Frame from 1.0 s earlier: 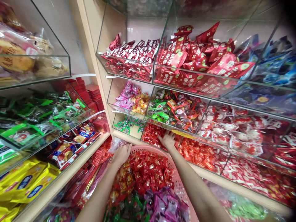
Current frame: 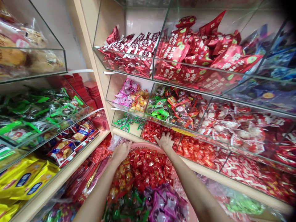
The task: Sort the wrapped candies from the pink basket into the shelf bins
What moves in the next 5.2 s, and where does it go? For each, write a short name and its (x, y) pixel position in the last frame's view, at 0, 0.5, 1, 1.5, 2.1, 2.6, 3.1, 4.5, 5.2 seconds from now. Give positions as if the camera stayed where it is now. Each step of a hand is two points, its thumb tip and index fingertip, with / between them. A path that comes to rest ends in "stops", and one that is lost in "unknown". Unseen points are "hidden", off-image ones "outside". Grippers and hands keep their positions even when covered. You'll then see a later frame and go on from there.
handful of red wrapped candies: hidden hidden hidden (164, 134) (164, 136) (155, 148) (139, 149) (152, 153) (147, 154)
right hand: (154, 135)/(163, 134) (160, 138)/(163, 133) (159, 138)/(162, 133) (161, 130)/(161, 130) (165, 130)/(162, 130) (152, 141)/(151, 139) (136, 155)/(136, 151) (146, 152)/(147, 150) (143, 152)/(143, 155)

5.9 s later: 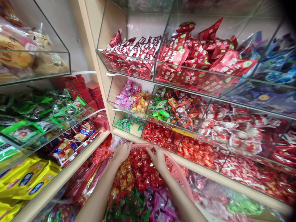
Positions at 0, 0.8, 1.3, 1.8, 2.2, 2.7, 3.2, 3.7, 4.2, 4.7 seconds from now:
right hand: (148, 148)/(149, 152) (155, 155)/(153, 156) (148, 172)/(146, 175) (147, 178)/(147, 174) (147, 175)/(144, 174) (153, 163)/(152, 167) (154, 171)/(154, 171) (150, 173)/(151, 172) (145, 170)/(145, 169) (147, 165)/(149, 164)

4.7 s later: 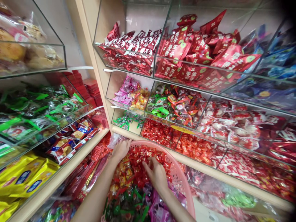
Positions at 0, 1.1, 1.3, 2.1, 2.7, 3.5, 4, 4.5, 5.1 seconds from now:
handful of red wrapped candies: hidden hidden hidden hidden (165, 138) (164, 157) (156, 162) (148, 165) hidden
right hand: (146, 162)/(148, 161) (154, 141)/(161, 140) (153, 140)/(162, 138) (159, 141)/(162, 139) (162, 130)/(163, 130) (165, 148)/(163, 149) (152, 160)/(151, 157) (146, 166)/(144, 161) (157, 156)/(155, 154)

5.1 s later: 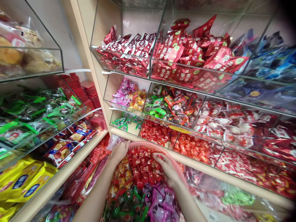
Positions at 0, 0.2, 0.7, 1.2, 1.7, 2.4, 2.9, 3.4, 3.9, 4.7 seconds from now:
right hand: (155, 157)/(153, 155) (157, 158)/(156, 153) (148, 158)/(148, 156) (156, 150)/(155, 148) (154, 154)/(153, 151) (145, 160)/(147, 159) (146, 159)/(147, 157) (152, 155)/(151, 155) (154, 151)/(155, 149) (158, 140)/(163, 136)

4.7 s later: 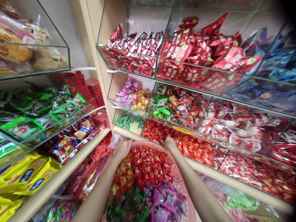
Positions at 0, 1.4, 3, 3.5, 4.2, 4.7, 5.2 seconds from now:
handful of red wrapped candies: hidden hidden (163, 136) (164, 137) (166, 135) (166, 154) (159, 151)
right hand: (161, 140)/(166, 136) (157, 135)/(168, 135) (158, 135)/(161, 135) (165, 131)/(167, 131) (166, 131)/(167, 131) (164, 147)/(164, 146) (153, 153)/(156, 151)

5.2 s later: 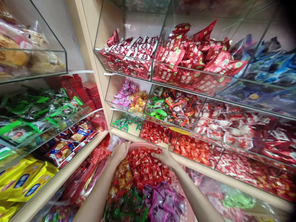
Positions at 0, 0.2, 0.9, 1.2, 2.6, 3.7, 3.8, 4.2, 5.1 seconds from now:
handful of red wrapped candies: (157, 152) (156, 151) (157, 151) (155, 148) (143, 145) (141, 147) (142, 148) hidden hidden
right hand: (151, 154)/(154, 152) (150, 154)/(153, 152) (157, 149)/(157, 148) (150, 150)/(151, 148) (138, 145)/(141, 146) (140, 148)/(136, 144) (140, 147)/(138, 143) (160, 142)/(161, 142) (159, 150)/(160, 148)

